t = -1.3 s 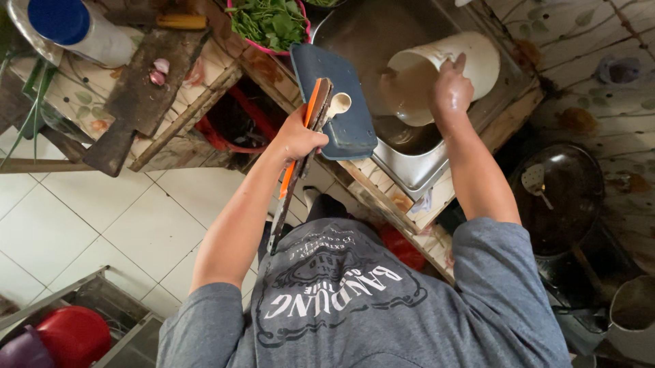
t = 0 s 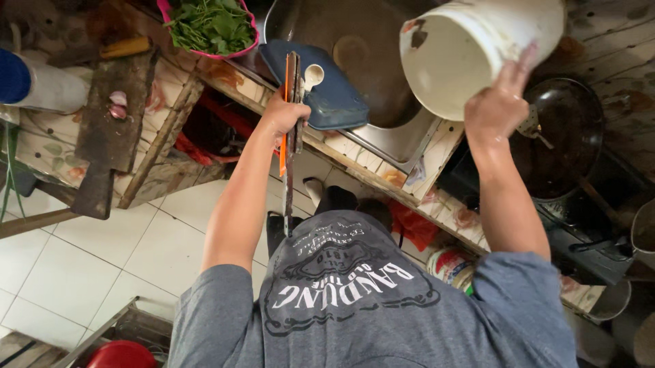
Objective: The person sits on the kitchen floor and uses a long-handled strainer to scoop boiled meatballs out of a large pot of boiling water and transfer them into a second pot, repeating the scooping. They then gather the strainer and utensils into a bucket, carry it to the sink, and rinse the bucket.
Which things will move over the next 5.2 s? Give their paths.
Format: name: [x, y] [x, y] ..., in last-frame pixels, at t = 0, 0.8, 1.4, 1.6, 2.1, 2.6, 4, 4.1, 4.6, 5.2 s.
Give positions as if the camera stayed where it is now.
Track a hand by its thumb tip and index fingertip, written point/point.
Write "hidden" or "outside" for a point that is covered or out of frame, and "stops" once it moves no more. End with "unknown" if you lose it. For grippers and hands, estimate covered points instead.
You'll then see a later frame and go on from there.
white plastic bucket: [479, 53] [464, 107] [428, 141] [415, 149] [282, 171] [209, 215] [258, 143] [259, 141] [268, 136] [266, 181]
bunch of utensils with orange spatula and long strainer: [293, 118] [298, 118] [294, 130] [284, 140] [194, 207] [154, 254] [191, 201] [192, 202] [202, 190] [251, 242]
dark blue rectangular tray: [319, 87] [321, 84] [320, 88] [348, 41] stops
left hand: [309, 113]/[305, 91] [316, 106]/[310, 87] [313, 116]/[310, 101] [303, 128]/[298, 112] [216, 194]/[210, 173] [171, 244]/[137, 219] [212, 191]/[181, 185] [211, 188]/[183, 182] [221, 180]/[192, 170] [257, 235]/[235, 219]
right hand: [504, 86]/[507, 59] [488, 160]/[496, 133] [456, 189]/[462, 163] [443, 196]/[448, 171] [325, 205]/[324, 183] [256, 231]/[249, 207] [354, 78]/[353, 82] [351, 79]/[349, 83] [331, 123]/[319, 117] [290, 170]/[273, 141]

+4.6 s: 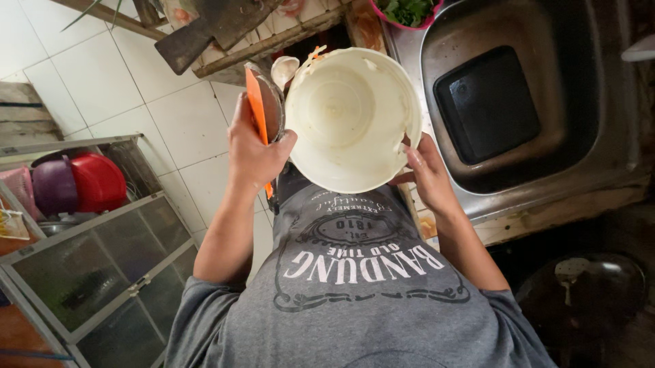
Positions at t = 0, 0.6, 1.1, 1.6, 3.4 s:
white plastic bucket: [351, 120] [314, 142] [249, 170] [182, 179] hidden
bunch of utensils with orange spatula and long strainer: [265, 125] [264, 180] [235, 174] [168, 183] hidden
left hand: [287, 130]/[270, 101] [273, 178]/[266, 152] [262, 239]/[253, 208] [252, 276]/[247, 277] [262, 363]/[265, 355]
right hand: [409, 149]/[403, 132] [340, 149]/[347, 114] [276, 174]/[266, 152] [202, 166]/[197, 157] unknown

